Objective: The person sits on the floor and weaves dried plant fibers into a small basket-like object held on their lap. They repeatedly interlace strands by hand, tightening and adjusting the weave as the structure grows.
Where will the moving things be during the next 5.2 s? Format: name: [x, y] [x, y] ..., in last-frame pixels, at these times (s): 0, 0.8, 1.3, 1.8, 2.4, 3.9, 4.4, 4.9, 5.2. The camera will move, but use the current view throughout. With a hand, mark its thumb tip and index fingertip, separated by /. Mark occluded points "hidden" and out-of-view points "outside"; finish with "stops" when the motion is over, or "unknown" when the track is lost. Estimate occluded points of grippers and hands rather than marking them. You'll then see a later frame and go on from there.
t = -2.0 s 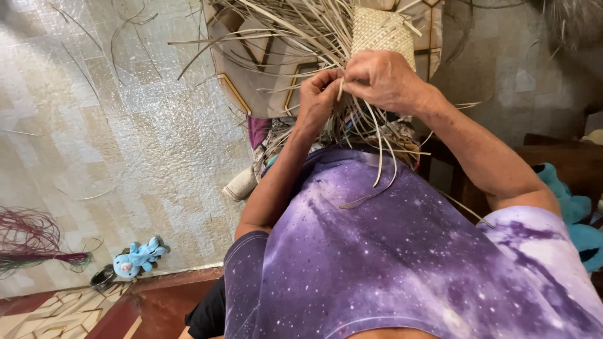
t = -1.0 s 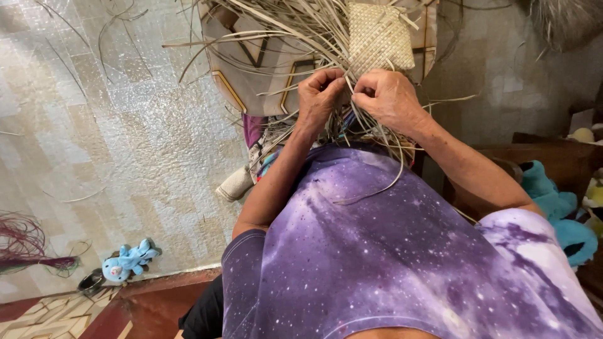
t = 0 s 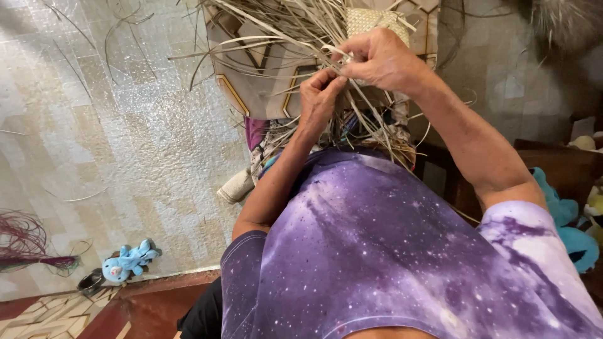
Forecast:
left hand: [344, 77]/[346, 79] [343, 74]/[341, 84] [356, 78]/[353, 79] [353, 79]/[348, 85] [347, 74]/[335, 85] [353, 74]/[346, 85] [328, 55]/[324, 58] [323, 80]/[319, 77] [342, 77]/[338, 84]
right hand: [344, 70]/[334, 65] [365, 88]/[370, 97] [362, 93]/[382, 101] [357, 77]/[348, 83] [334, 70]/[331, 64] [363, 100]/[368, 105] [348, 101]/[353, 110] [342, 99]/[344, 108] [344, 102]/[346, 110]

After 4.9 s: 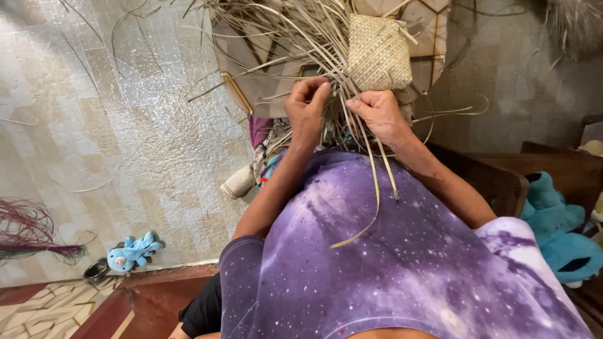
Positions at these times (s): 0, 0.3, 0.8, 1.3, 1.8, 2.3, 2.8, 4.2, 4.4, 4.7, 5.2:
left hand: [329, 83]/[325, 79] [348, 79]/[344, 86] [345, 80]/[337, 85] [342, 73]/[331, 92] [327, 72]/[329, 85] [321, 103]/[324, 97] [336, 89]/[334, 87] [340, 89]/[339, 96] [340, 84]/[344, 79] [339, 84]/[337, 95] [336, 86]/[341, 86]
right hand: [348, 102]/[350, 111] [350, 104]/[351, 113] [345, 77]/[337, 69] [344, 77]/[345, 77] [303, 154]/[285, 143] [376, 94]/[382, 63] [377, 88]/[380, 66] [336, 74]/[341, 80] [337, 74]/[337, 76] [330, 67]/[336, 74] [342, 94]/[348, 102]

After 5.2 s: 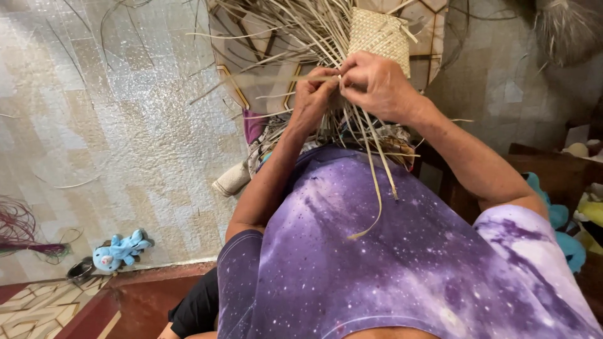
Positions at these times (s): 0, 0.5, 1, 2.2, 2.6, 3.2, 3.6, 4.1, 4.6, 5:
left hand: [336, 79]/[342, 79] [344, 80]/[344, 76] [347, 82]/[347, 76] [340, 76]/[343, 77] [342, 77]/[338, 83] [351, 81]/[349, 83] [341, 84]/[337, 90] [344, 83]/[334, 91] [339, 73]/[337, 83] [343, 80]/[341, 85]
right hand: [343, 87]/[349, 95] [359, 97]/[352, 98] [357, 97]/[355, 96] [338, 76]/[335, 74] [345, 97]/[363, 103] [359, 98]/[366, 97] [356, 72]/[335, 66] [336, 66]/[325, 59] [338, 72]/[340, 66] [329, 62]/[338, 63]

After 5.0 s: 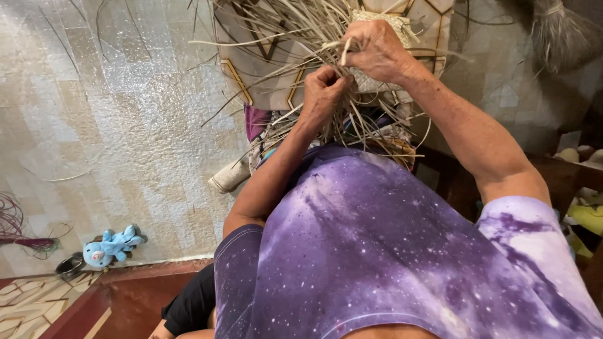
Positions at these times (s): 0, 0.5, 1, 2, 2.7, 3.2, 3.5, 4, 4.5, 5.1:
small woven straw basket with loose strands: [381, 49] [386, 50] [384, 55] [386, 47] [373, 25] [408, 30] [411, 28] outside [386, 28] [387, 47]
left hand: [351, 78]/[349, 83] [358, 76]/[352, 84] [355, 78]/[346, 83] [311, 73]/[311, 75] [339, 50]/[332, 59] [381, 55]/[367, 60] [391, 50]/[380, 55] [395, 32]/[381, 44] [352, 54]/[340, 66] [354, 64]/[328, 75]
right hand: [337, 59]/[347, 60] [366, 96]/[364, 99] [369, 109]/[380, 117] [345, 97]/[348, 107] [398, 124]/[403, 129] [491, 61]/[499, 46] [436, 23]/[434, 20] [443, 28]/outside [395, 44]/[413, 21] [405, 51]/[410, 39]

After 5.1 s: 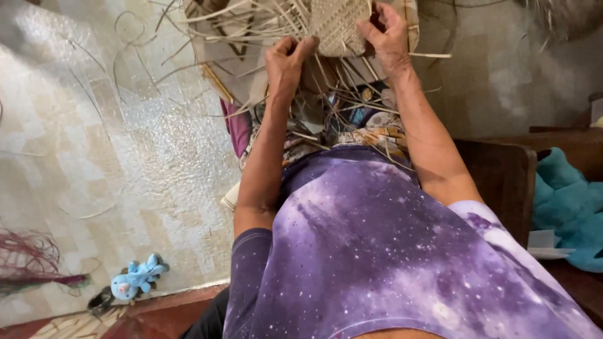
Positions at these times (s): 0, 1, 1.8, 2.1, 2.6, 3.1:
small woven straw basket with loose strands: [339, 21] [339, 5] [339, 18] [341, 15] [340, 2] [345, 8]
left hand: [309, 42]/[288, 60] [309, 45]/[298, 55] [309, 48]/[302, 63] [316, 49]/[308, 63] [310, 41]/[302, 39] [314, 51]/[313, 66]
right hand: [359, 22]/[362, 11] [356, 17]/outside [354, 34]/[370, 7] [358, 11]/outside [344, 22]/[346, 5] [354, 27]/[352, 13]

